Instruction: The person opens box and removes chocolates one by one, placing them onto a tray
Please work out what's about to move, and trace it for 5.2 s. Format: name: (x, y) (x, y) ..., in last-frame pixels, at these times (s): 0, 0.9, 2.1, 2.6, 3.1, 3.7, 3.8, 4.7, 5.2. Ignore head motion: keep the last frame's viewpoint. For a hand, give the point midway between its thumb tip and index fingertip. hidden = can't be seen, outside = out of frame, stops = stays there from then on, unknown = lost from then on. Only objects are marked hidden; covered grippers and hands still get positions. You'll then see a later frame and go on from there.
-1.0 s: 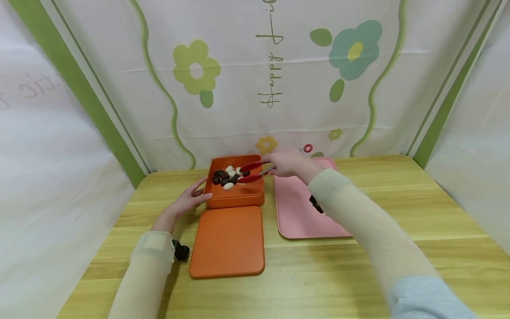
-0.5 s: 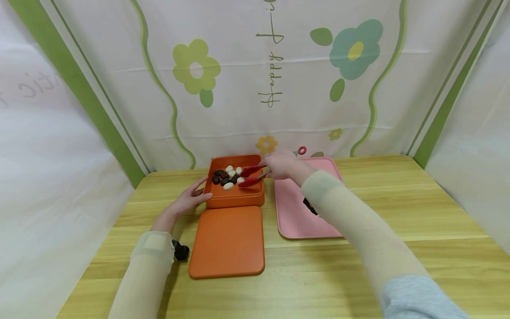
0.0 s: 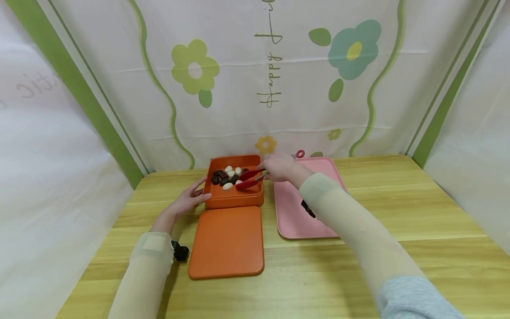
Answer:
red kitchen tongs: (262, 175) (269, 165) (322, 156) (337, 157) (337, 162) (329, 165) (328, 165) (326, 157) (318, 153)
small white chocolate: (238, 183) (240, 170) (287, 156) (304, 155) (305, 161) (299, 165) stops
right hand: (261, 176) (269, 167) (322, 159) (338, 158) (337, 164) (328, 166) (328, 166) (327, 158) (318, 155)

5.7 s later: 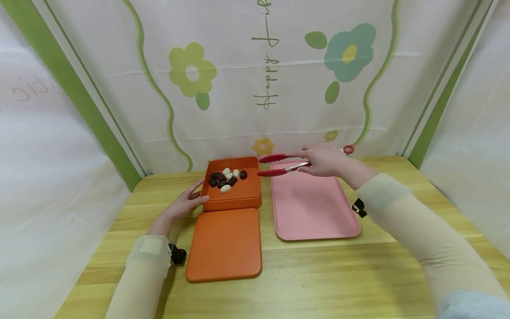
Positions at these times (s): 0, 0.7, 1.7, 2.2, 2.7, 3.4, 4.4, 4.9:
red kitchen tongs: (292, 163) (268, 174) (252, 180) (251, 181) (250, 180) (265, 170) (304, 166) (329, 170)
oval white chocolate: (226, 188) (226, 188) (226, 188) (223, 189) (222, 187) (229, 176) (266, 168) (290, 170)
right hand: (294, 164) (268, 177) (251, 182) (248, 183) (250, 181) (265, 172) (308, 169) (332, 173)

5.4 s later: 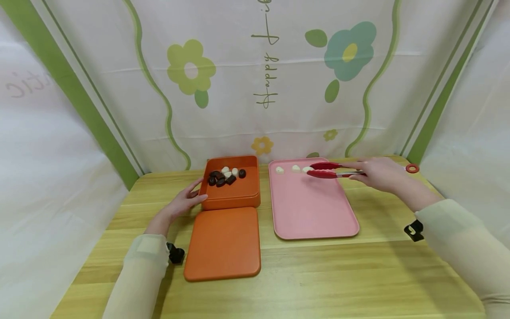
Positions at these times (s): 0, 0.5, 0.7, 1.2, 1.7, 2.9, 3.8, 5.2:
red kitchen tongs: (344, 170) (349, 167) (348, 166) (345, 167) (347, 165) (300, 164) (262, 169) (254, 174)
right hand: (348, 173) (352, 170) (350, 169) (348, 170) (350, 169) (300, 168) (261, 171) (253, 177)

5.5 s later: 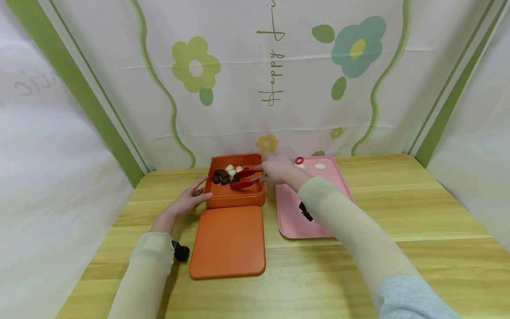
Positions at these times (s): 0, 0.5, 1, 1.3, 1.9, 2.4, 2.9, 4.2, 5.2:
red kitchen tongs: (258, 175) (259, 173) (266, 167) (271, 167) (298, 163) (325, 166) (332, 180) (320, 181) (319, 174)
rectangular dark chocolate: (235, 179) (236, 176) (237, 168) (240, 169) (263, 162) (290, 165) (298, 179) (289, 182) (288, 185)
right hand: (257, 177) (259, 176) (267, 170) (272, 170) (302, 166) (332, 170) (337, 184) (322, 184) (320, 178)

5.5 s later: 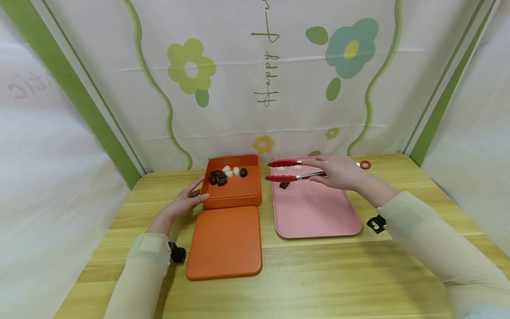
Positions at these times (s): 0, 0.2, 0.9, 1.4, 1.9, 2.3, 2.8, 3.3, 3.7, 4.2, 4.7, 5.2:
red kitchen tongs: (304, 169) (298, 169) (268, 168) (253, 171) (247, 175) (245, 177) (244, 177) (247, 176) (253, 173) (268, 171) (290, 173) (314, 183)
oval dark chocolate: (222, 182) (222, 182) (222, 182) (222, 182) (222, 182) (222, 182) (219, 182) (219, 181) (225, 179) (234, 173) (253, 172) (273, 180)
right hand: (306, 173) (298, 173) (271, 170) (254, 173) (247, 176) (245, 179) (242, 180) (247, 177) (255, 176) (270, 174) (294, 178) (317, 188)

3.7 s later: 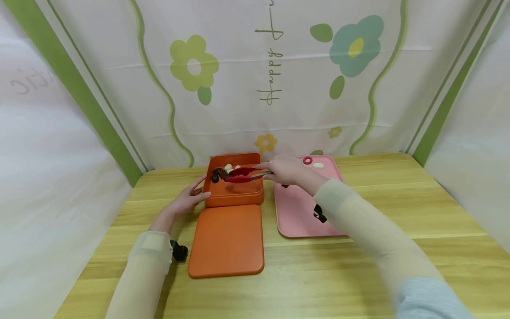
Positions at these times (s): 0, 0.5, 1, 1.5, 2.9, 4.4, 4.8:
red kitchen tongs: (256, 172) (271, 170) (293, 172) (317, 182) (339, 181) (325, 170) (306, 166)
oval dark chocolate: (227, 177) (236, 172) (256, 170) (276, 179) (304, 179) stops
right hand: (258, 174) (273, 172) (297, 177) (320, 187) (344, 186) (330, 174) (308, 170)

